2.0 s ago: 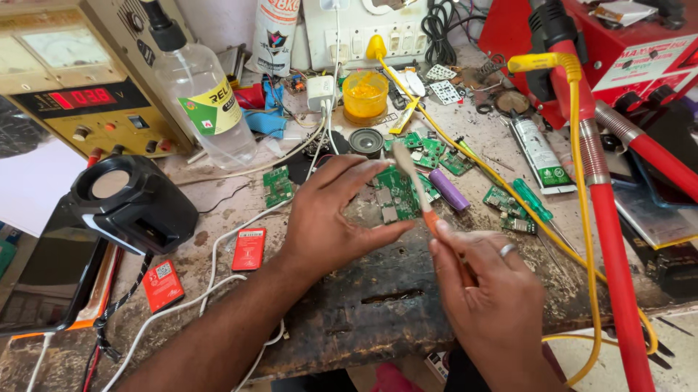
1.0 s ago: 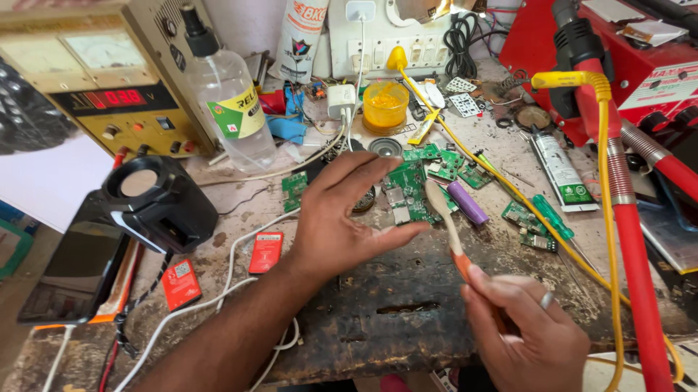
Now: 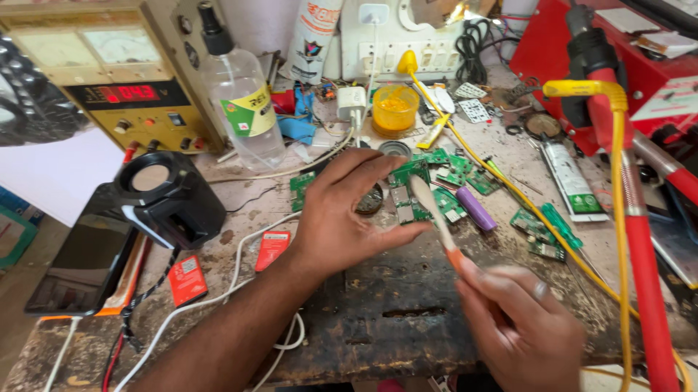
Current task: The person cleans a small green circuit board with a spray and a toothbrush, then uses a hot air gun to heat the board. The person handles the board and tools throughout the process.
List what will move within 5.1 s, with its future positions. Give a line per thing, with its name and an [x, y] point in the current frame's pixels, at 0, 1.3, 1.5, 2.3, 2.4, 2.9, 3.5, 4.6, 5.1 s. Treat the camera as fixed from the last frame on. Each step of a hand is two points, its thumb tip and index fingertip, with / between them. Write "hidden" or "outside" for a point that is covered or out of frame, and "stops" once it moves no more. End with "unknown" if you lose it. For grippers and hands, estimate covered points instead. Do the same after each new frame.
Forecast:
small green circuit board: [410, 193] [401, 195] [400, 183] [385, 170] [387, 171] [396, 179] [396, 181] [388, 166] [380, 168]
white and orange toothbrush: [454, 255] [474, 242] [481, 242] [486, 264] [458, 254] [454, 250] [448, 255] [487, 258] [440, 252]
left hand: [423, 228]/[402, 158] [404, 236]/[407, 167] [396, 218]/[399, 160] [395, 208]/[375, 139] [399, 206]/[375, 136] [407, 215]/[382, 145] [408, 214]/[384, 145] [403, 201]/[372, 130] [398, 201]/[369, 132]
right hand: [464, 281]/[471, 258] [497, 272]/[496, 244] [498, 278]/[497, 250] [489, 286]/[493, 257] [478, 284]/[485, 257] [450, 269]/[455, 250] [458, 276]/[464, 253] [491, 285]/[503, 264] [451, 276]/[457, 257]

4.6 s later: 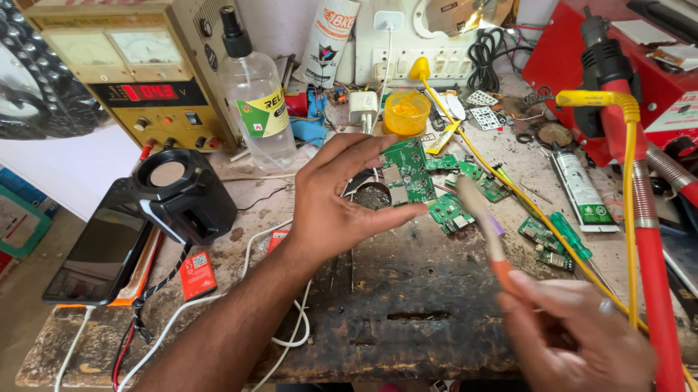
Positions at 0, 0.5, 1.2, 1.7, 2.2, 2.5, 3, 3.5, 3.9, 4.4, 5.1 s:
small green circuit board: [407, 172] [398, 173] [403, 175] [403, 178] [402, 179] [396, 169] [399, 168] [397, 169] [394, 165] [398, 169] [399, 179]
white and orange toothbrush: [501, 268] [453, 259] [476, 285] [474, 283] [463, 261] [447, 219] [456, 201] [456, 223] [465, 269] [478, 228] [434, 223]
left hand: [420, 207]/[392, 136] [414, 206]/[389, 138] [410, 215]/[394, 139] [411, 218]/[396, 140] [411, 218]/[398, 139] [407, 207]/[386, 128] [407, 208]/[388, 131] [406, 210]/[388, 132] [404, 202]/[382, 126] [407, 210]/[388, 131] [410, 212]/[390, 135]
right hand: [504, 295]/[517, 274] [463, 284]/[470, 265] [487, 312]/[496, 293] [484, 310]/[494, 291] [469, 286]/[478, 267] [452, 248]/[459, 228] [458, 235]/[469, 209] [459, 254]/[468, 229] [461, 293]/[470, 277] [479, 256]/[492, 240] [438, 258]/[447, 242]

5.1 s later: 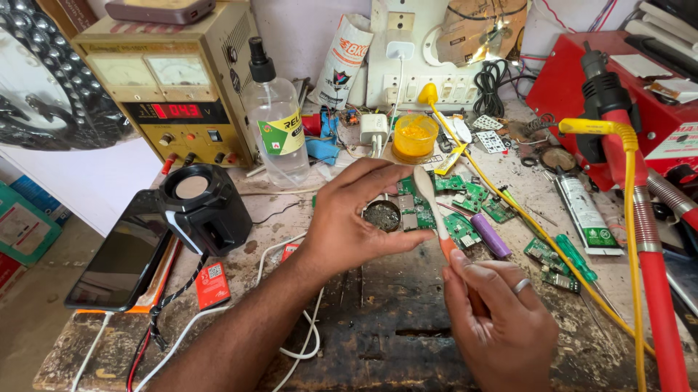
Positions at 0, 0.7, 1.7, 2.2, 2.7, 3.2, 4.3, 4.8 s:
small green circuit board: [417, 204] [422, 208] [413, 209] [410, 215] [402, 206] [412, 224] [381, 195] [417, 207]
white and orange toothbrush: [447, 246] [466, 279] [454, 278] [465, 255] [459, 275] [490, 274] [477, 261] [485, 264]
left hand: [426, 234]/[410, 164] [431, 243]/[419, 172] [431, 250]/[420, 183] [424, 250]/[419, 179] [425, 242]/[413, 174] [424, 262]/[427, 196] [417, 193]/[395, 182] [411, 200]/[402, 189]
right hand: [450, 279]/[459, 264] [474, 301]/[478, 280] [466, 299]/[467, 275] [481, 283]/[480, 261] [477, 299]/[480, 278] [506, 299]/[492, 268] [497, 293]/[499, 267] [502, 298]/[509, 271]

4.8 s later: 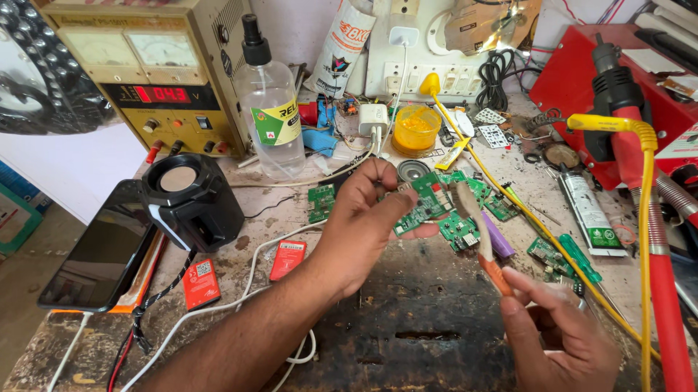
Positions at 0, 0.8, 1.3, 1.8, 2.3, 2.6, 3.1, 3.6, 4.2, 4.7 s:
small green circuit board: [420, 204] [452, 199] [453, 211] [436, 192] [413, 176] [403, 169] [428, 189] [432, 192] [422, 189] [434, 200]
white and orange toothbrush: [490, 265] [518, 273] [494, 250] [490, 261] [487, 248] [476, 242] [479, 261] [459, 234] [448, 235] [464, 239]
left hand: [413, 196]/[403, 184] [452, 228]/[453, 161] [456, 240]/[459, 179] [435, 210]/[442, 158] [410, 187]/[421, 141] [397, 176]/[412, 129] [442, 233]/[424, 146] [445, 231]/[424, 155] [439, 223]/[418, 156] [446, 234]/[433, 165]
right hand: [507, 301]/[516, 272] [519, 307]/[531, 280] [508, 286]/[518, 270] [511, 290]/[520, 270] [498, 272]/[504, 251] [494, 274]/[496, 252] [491, 303]/[501, 275] [467, 275]/[474, 249] [455, 266]/[460, 244] [480, 263]/[483, 238]

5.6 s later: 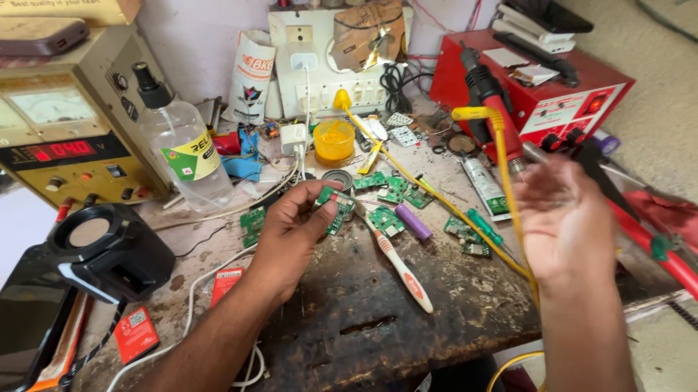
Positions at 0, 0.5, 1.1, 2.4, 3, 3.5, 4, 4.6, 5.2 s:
small green circuit board: [334, 209] [315, 206] [304, 207] [310, 192] [141, 210] [255, 176] [327, 200] [318, 196] [329, 205]
red and black hot air gun: [495, 109] [493, 111] [581, 123] [464, 164] [281, 151] [411, 143] [439, 143] [439, 139] [445, 147]
left hand: [333, 209]/[340, 192] [305, 189]/[333, 189] [304, 198]/[315, 171] [317, 205]/[316, 206] [153, 226]/[147, 225] [262, 193]/[258, 181] [331, 218]/[316, 178] [335, 220]/[311, 175] [342, 233]/[320, 185]
right hand: [574, 159]/[552, 157] [536, 129]/[503, 124] [624, 214]/[600, 192] [506, 172]/[504, 138] [310, 167]/[311, 138] [459, 141]/[445, 115] [470, 134]/[467, 103] [441, 129]/[473, 96] [454, 146]/[477, 115]

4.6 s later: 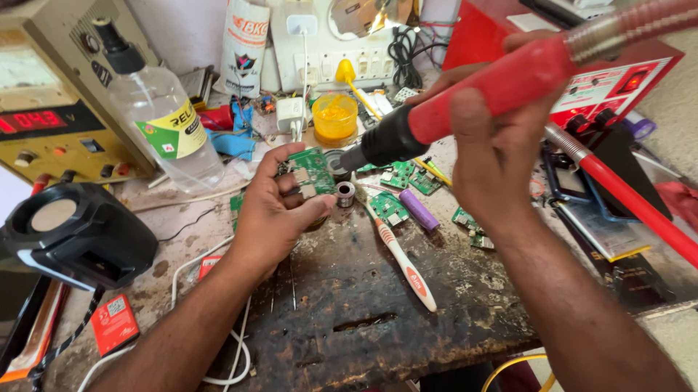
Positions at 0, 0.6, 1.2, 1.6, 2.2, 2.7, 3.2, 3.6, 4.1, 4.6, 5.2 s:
small green circuit board: [311, 174] [323, 185] [317, 187] [314, 186] [315, 187] [319, 188] stops
red and black hot air gun: [458, 107] [466, 117] [449, 131] [442, 133] [435, 137] [437, 140] stops
left hand: [329, 202]/[304, 149] [337, 218]/[313, 161] [333, 216]/[310, 160] [329, 216]/[303, 161] [330, 219]/[305, 160] [333, 220]/[312, 162] stops
right hand: [463, 92]/[508, 49] [478, 115]/[512, 74] [476, 128]/[486, 94] [480, 128]/[434, 135] [457, 144]/[456, 101] [456, 145]/[437, 121] [451, 133]/[435, 120] [454, 130]/[455, 106] [448, 131]/[428, 128] [459, 126]/[443, 119] [460, 134]/[438, 124]

